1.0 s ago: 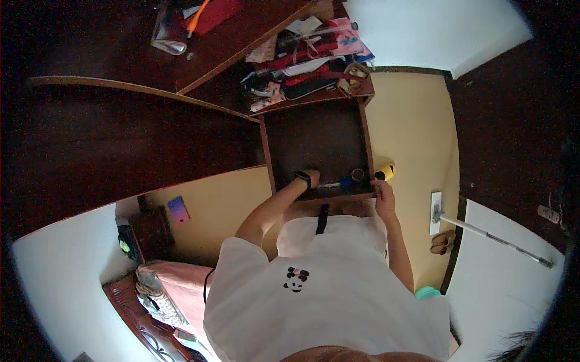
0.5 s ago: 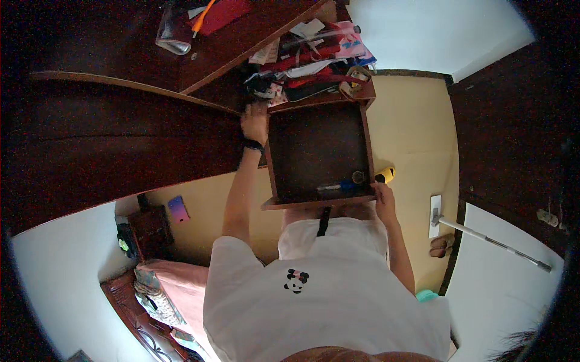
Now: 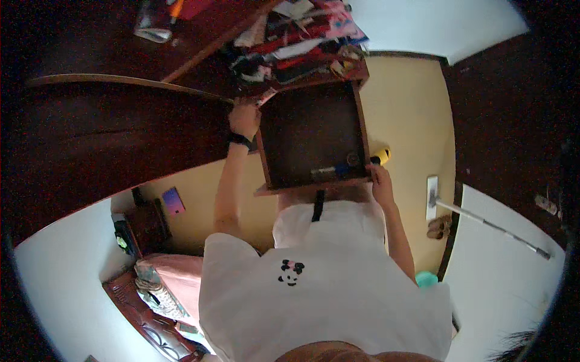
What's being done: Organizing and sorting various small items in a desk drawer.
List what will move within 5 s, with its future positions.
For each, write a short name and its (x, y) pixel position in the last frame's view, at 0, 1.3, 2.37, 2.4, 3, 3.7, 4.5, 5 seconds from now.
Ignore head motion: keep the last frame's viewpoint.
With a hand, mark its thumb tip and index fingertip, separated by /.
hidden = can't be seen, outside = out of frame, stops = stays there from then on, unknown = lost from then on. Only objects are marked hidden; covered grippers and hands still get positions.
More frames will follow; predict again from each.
small pink patterned tube: (266, 98) (297, 168) stops
small pink patterned tube: hidden (262, 69) (242, 62) (241, 62) (304, 153) (307, 159) (297, 157) (297, 157)
long clear plastic tube: (313, 14) (313, 14) (313, 14) (313, 14) (313, 14) (313, 14) (301, 3) outside
left hand: (257, 112)/(253, 104) (261, 78)/(260, 68) (232, 64)/(231, 59) (232, 65)/(231, 59) (300, 153)/(299, 152) (304, 163)/(304, 154) (308, 39)/(315, 15) (274, 25)/(277, 12)
right hand: (376, 174)/(370, 167) (375, 174)/(371, 167) (372, 179)/(369, 167) (373, 177)/(370, 167) (375, 174)/(371, 167) (377, 172)/(373, 167) (338, 38)/(331, 36) (304, 23)/(301, 21)

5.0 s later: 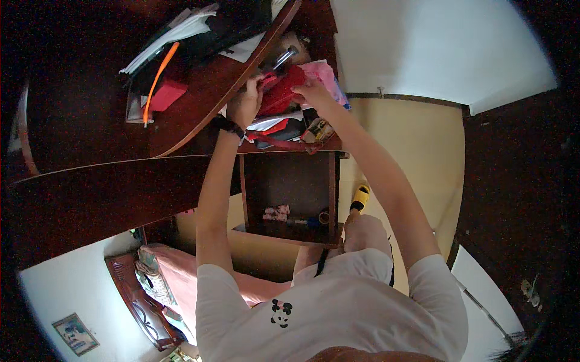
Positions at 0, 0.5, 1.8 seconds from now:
red pouch with gold emblem: (282, 91) (279, 83) (366, 113)
long clear plastic tube: (277, 62) (271, 70) (272, 76)
left hand: (258, 90)/(261, 75) (275, 118)/(265, 86) (278, 116)/(272, 106)
right hand: (290, 86)/(290, 81) (288, 76)/(286, 74) (402, 136)/(399, 126)

